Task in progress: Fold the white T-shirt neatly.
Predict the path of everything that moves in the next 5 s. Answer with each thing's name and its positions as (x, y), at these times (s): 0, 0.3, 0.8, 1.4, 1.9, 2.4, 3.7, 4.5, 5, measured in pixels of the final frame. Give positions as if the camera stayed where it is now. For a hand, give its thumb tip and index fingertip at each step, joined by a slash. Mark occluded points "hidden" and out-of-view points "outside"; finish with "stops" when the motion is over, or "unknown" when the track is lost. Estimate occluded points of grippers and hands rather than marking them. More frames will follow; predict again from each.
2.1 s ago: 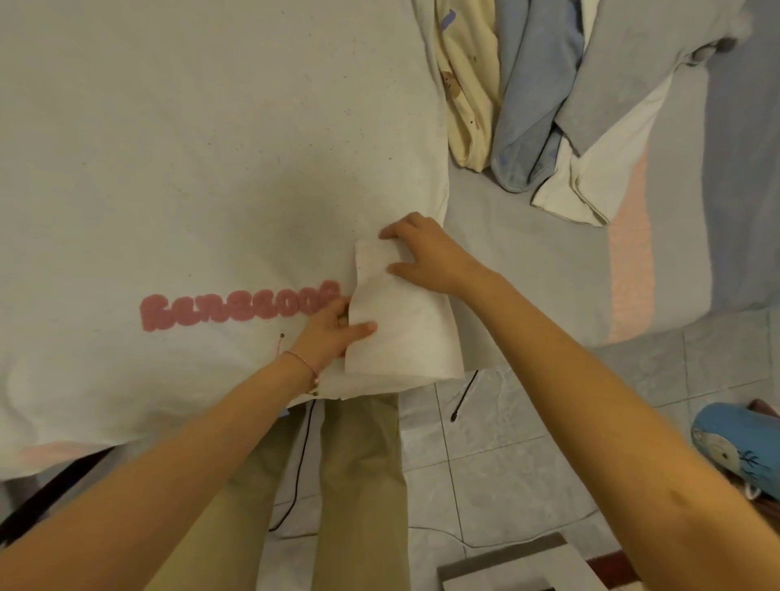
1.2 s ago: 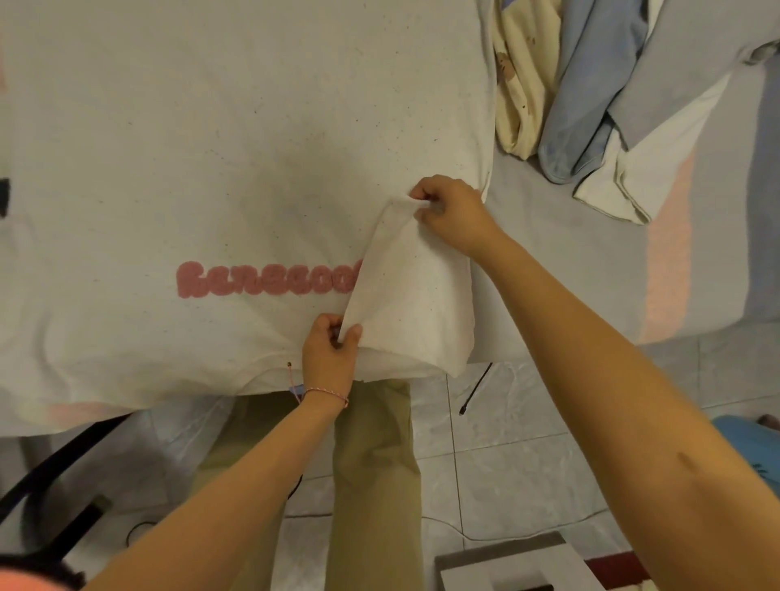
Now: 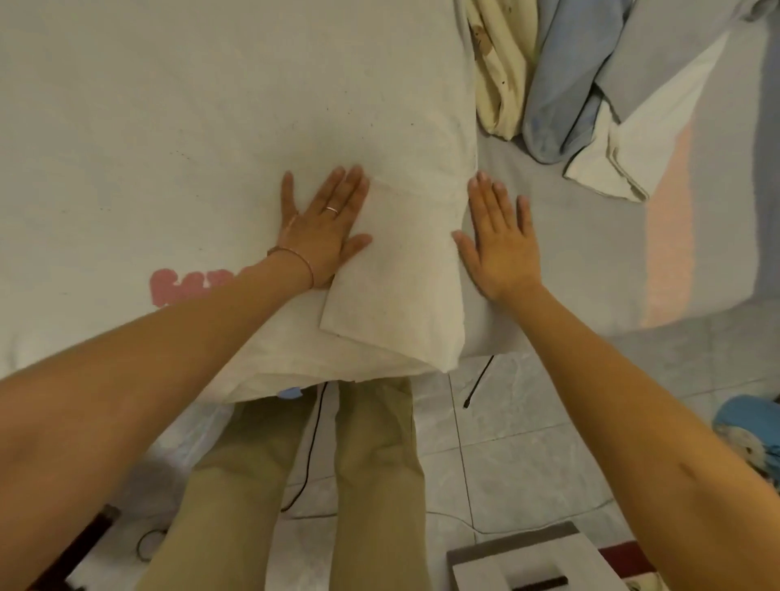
white T-shirt with pink lettering: (238, 152) (236, 144) (238, 134) (223, 129) (134, 127) (128, 125) (196, 124) (215, 139) (213, 137)
left hand: (367, 229)/(362, 175) (388, 308)/(403, 259) (312, 364)/(345, 305) outside outside outside (102, 306)/(127, 283) (79, 262)/(27, 194) (96, 370)/(47, 365)
right hand: (460, 229)/(477, 183) (415, 329)/(418, 286) (441, 354)/(457, 306) (184, 291)/(162, 256) (109, 298)/(64, 243) (113, 303)/(68, 246) (181, 292)/(188, 275) (185, 291)/(200, 268) (193, 308)/(209, 313)

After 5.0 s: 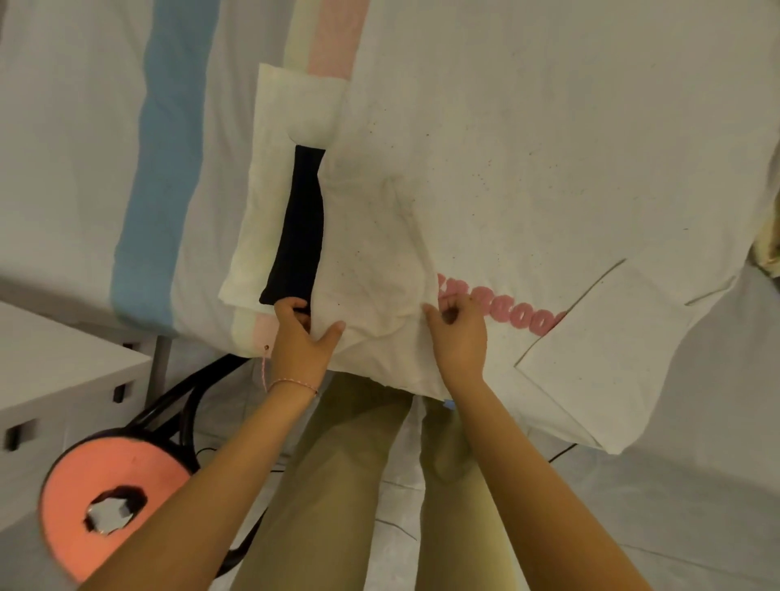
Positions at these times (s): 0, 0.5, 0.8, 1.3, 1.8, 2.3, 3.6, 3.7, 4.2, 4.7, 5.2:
white T-shirt with pink lettering: (536, 183) (525, 186) (519, 194) (538, 176) (562, 182) (632, 59) (561, 80) (561, 81) (550, 97) (560, 87) (571, 65)
left hand: (343, 320)/(307, 300) (317, 340)/(332, 306) (336, 335)/(332, 333) (348, 337)/(359, 329) (355, 352)/(351, 298) (369, 121)/(368, 103) outside outside outside outside (431, 84)/(418, 30)
right hand: (428, 302)/(438, 311) (446, 314)/(451, 311) (562, 372)/(595, 372) (631, 430)/(638, 420) (656, 441)/(627, 428) outside (755, 16)/outside outside outside outside (698, 184)/(732, 153)

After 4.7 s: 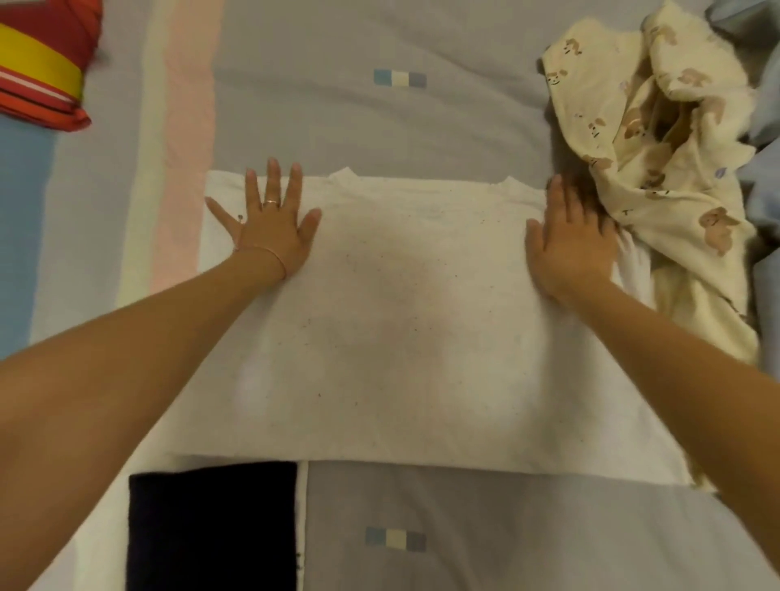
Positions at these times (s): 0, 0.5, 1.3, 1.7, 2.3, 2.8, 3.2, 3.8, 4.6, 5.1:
white T-shirt with pink lettering: (420, 323) (418, 318) (409, 335) (305, 559) hidden hidden hidden hidden hidden hidden
left hand: (317, 207)/(295, 165) (276, 372)/(250, 320) (189, 394)/(185, 400) outside unknown
right hand: (535, 216)/(565, 174) (592, 412)/(613, 364) (616, 442)/(638, 432) (442, 525)/(387, 451) unknown

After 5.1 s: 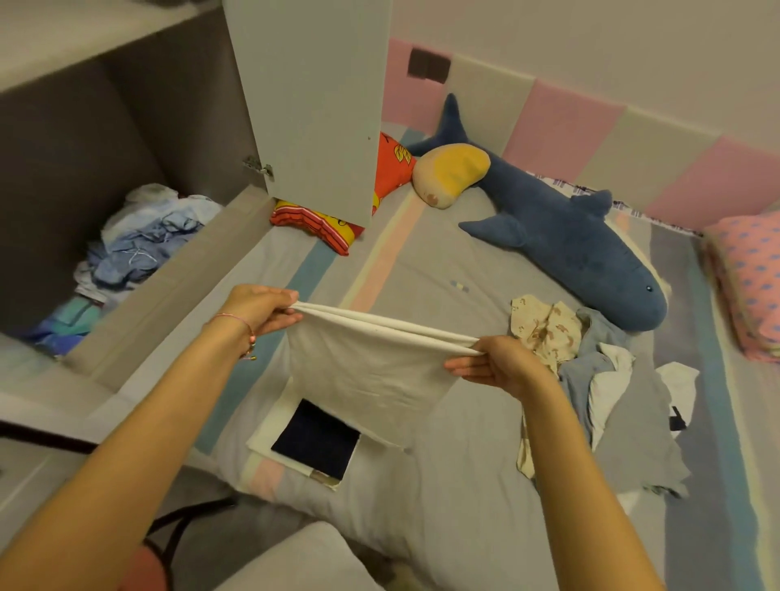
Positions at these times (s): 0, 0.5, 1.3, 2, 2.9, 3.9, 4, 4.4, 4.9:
white T-shirt with pink lettering: (369, 372) (350, 304) (330, 403) (328, 407) (338, 419) (303, 399) stops
left hand: (295, 299)/(295, 300) (270, 265)/(271, 253) (246, 438)/(247, 437) (239, 438)/(229, 437) (306, 432)/(281, 407) (380, 477)/(386, 432) (411, 496)/(419, 441) (478, 507)/(485, 436) (483, 512)/(490, 439)
right hand: (479, 352)/(462, 351) (425, 320)/(409, 309) (344, 483)/(342, 477) (350, 458)/(355, 456) (299, 380)/(294, 366) (421, 451)/(426, 428) (459, 471)/(468, 444) (554, 472)/(579, 467) (583, 475)/(605, 494)

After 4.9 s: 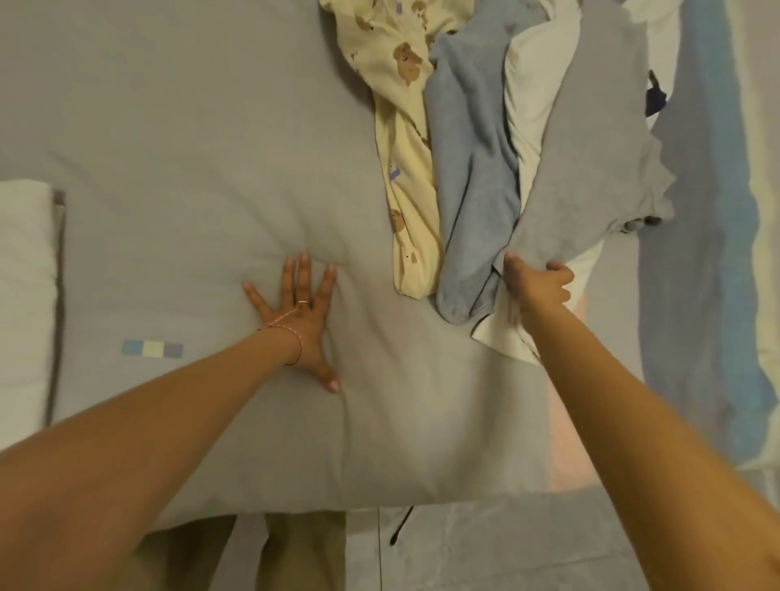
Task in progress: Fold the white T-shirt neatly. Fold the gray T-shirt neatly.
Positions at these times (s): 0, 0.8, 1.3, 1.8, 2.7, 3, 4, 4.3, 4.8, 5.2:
gray T-shirt with yellow lettering: (594, 152) (530, 237) (276, 401) outside outside outside outside outside hidden (88, 346)
left hand: (343, 394)/(326, 260) (344, 338)/(327, 289) (152, 487)/(178, 487) (66, 563)/(63, 413) outside outside outside outside outside (4, 501)/(2, 488)
right hand: (511, 252)/(548, 267) (450, 378)/(432, 359) (319, 409)/(317, 424) (92, 474)/(55, 498) (84, 381)/(79, 361) (93, 406)/outside outside/(171, 535) (281, 147)/(278, 197) outside (315, 464)/(306, 449)

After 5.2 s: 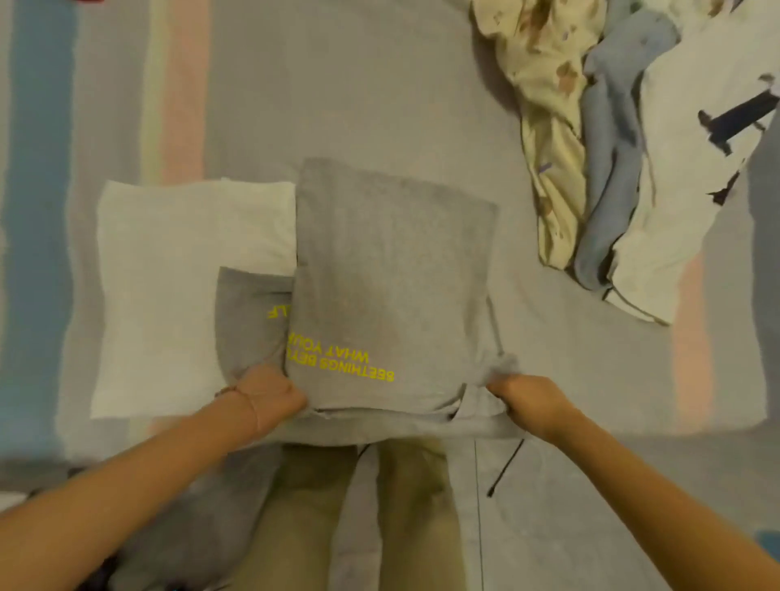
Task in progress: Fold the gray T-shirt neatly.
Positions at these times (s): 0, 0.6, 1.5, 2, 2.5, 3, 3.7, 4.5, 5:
gray T-shirt with yellow lettering: (388, 292) (397, 312) (393, 305) (392, 282) (392, 253) stops
left hand: (309, 403)/(293, 399) (319, 251)/(302, 231) (329, 177)/(325, 172) (316, 150)/(301, 146) (386, 183)/(388, 143) (359, 185)/(347, 136) (427, 340)/(427, 303) (423, 355)/(424, 329) (397, 301)/(395, 298)
right hand: (499, 395)/(483, 388) (485, 238)/(509, 223) (486, 207)/(486, 211) (506, 180)/(508, 181) (403, 204)/(399, 171) (424, 220)/(435, 184) (499, 322)/(518, 310) (466, 308)/(448, 288) (459, 276)/(459, 269)

